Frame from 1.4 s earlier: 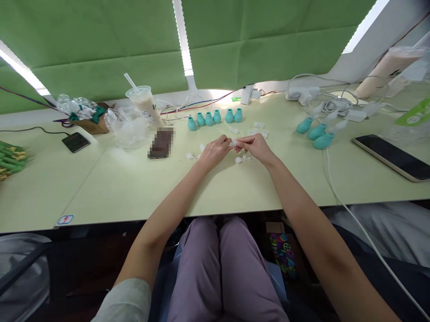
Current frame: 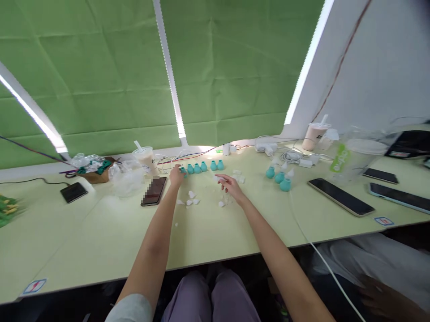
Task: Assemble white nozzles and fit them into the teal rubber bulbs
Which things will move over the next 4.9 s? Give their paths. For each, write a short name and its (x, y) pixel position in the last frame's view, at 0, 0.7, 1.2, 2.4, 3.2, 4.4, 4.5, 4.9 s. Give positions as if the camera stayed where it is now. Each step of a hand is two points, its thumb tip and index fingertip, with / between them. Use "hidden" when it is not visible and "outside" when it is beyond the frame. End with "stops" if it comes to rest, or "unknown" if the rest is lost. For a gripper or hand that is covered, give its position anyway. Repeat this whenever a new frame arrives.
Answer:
teal rubber bulb: (182, 170) (209, 187) (209, 190) (208, 189) (211, 191) stops
left hand: (186, 173)/(182, 166) (213, 188)/(212, 181) (213, 192)/(213, 187) (211, 185)/(213, 188) (210, 185)/(212, 187) (207, 185)/(209, 184) (213, 189)/(215, 187) (210, 186)/(214, 190)
right hand: (220, 180)/(215, 175) (222, 178)/(219, 178) (221, 182)/(218, 182) (215, 188)/(214, 186) stops

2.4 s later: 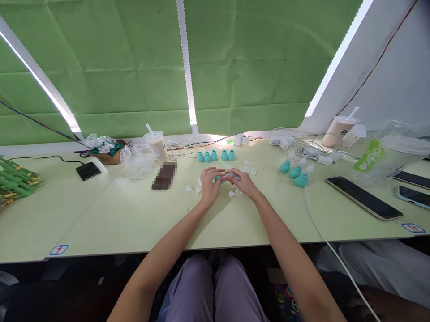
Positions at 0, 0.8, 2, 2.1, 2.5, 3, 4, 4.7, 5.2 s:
left hand: (223, 174)/(225, 177) (222, 174)/(224, 176) (218, 173)/(220, 172) (223, 178)/(226, 176) (221, 175)/(226, 179) (203, 165)/(205, 165) (195, 163)/(198, 163) (223, 175)/(224, 175) (211, 169)/(213, 171)

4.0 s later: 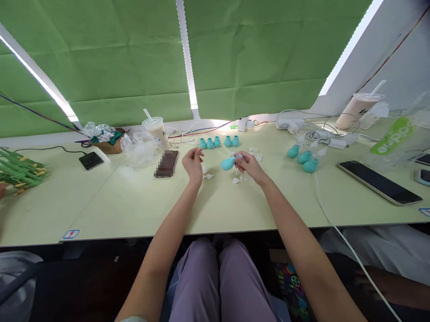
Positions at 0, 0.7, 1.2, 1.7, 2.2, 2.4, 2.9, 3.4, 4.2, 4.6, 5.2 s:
white plastic nozzle: (238, 157) (235, 160) (234, 159) (238, 158) (236, 158) (236, 158) (236, 160) (236, 164) (233, 168) (234, 169) (237, 155)
left hand: (196, 149)/(200, 150) (227, 161)/(228, 162) (213, 155)/(215, 157) (188, 150)/(188, 151) (230, 169)/(227, 157) (228, 167)/(226, 158) (228, 166)/(228, 160) (228, 169)/(226, 164) (230, 171)/(227, 167) (232, 173)/(228, 169) (227, 162)/(224, 153)
right hand: (234, 158)/(233, 159) (231, 162)/(231, 162) (230, 164)/(230, 162) (233, 160)/(232, 159) (232, 160)/(228, 156) (234, 160)/(232, 151) (236, 161)/(232, 157) (233, 166)/(230, 162) (230, 169)/(231, 167) (230, 171)/(230, 169) (231, 163)/(231, 155)

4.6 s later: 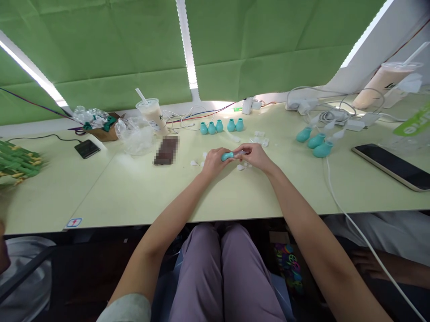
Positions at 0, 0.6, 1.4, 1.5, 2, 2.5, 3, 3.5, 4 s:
white plastic nozzle: (238, 155) (242, 139) (290, 127) (291, 127) (311, 128) (316, 127) (314, 130) stops
teal rubber bulb: (227, 157) (227, 145) (272, 140) (275, 140) (303, 139) (306, 138) (302, 145) stops
left hand: (235, 159)/(231, 155) (231, 147)/(226, 138) (224, 146)/(224, 141) (224, 147)/(225, 142) (224, 149)/(225, 147) (225, 159)/(225, 156) (222, 167)/(226, 162) (227, 161)/(223, 158) (228, 162)/(228, 158)
right hand: (234, 157)/(233, 155) (235, 148)/(235, 139) (277, 132)/(278, 130) (279, 133)/(281, 130) (299, 139)/(305, 136) (303, 136)/(330, 128) (247, 149)/(245, 146) (246, 164)/(244, 163) (245, 160)/(244, 161)

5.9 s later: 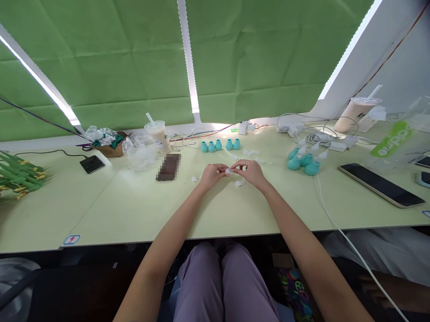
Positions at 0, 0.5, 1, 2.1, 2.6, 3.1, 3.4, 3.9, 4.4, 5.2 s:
small translucent nozzle insert: (230, 168) hidden hidden hidden hidden hidden hidden hidden hidden (239, 167)
right hand: (230, 169)/(231, 170) (231, 171)/(231, 169) (232, 173)/(233, 173) (230, 166)/(231, 167) (229, 168)/(231, 169) (229, 172)/(233, 172) (230, 172)/(232, 172) (232, 169)/(229, 166) (234, 167)/(231, 164) (240, 168)/(240, 169)

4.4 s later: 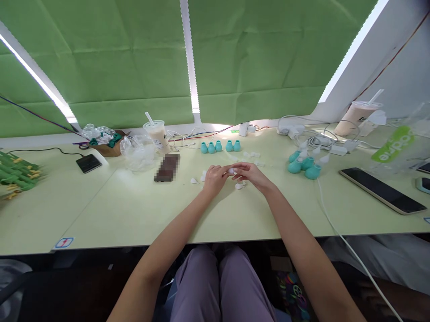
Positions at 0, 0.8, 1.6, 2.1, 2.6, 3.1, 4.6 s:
small translucent nozzle insert: hidden (239, 169) (235, 166) (235, 165) (240, 160) (256, 153) (233, 161)
left hand: (229, 172)/(230, 168) (226, 173)/(225, 171) (224, 178)/(224, 174) (186, 159)/(185, 156) (202, 152)/(200, 144) (231, 161)/(236, 156) (231, 163)/(230, 159)
right hand: (234, 169)/(231, 166) (241, 171)/(240, 171) (238, 168)/(235, 168) (239, 167)/(235, 167) (244, 162)/(240, 160) (258, 154)/(255, 154) (232, 164)/(229, 163)

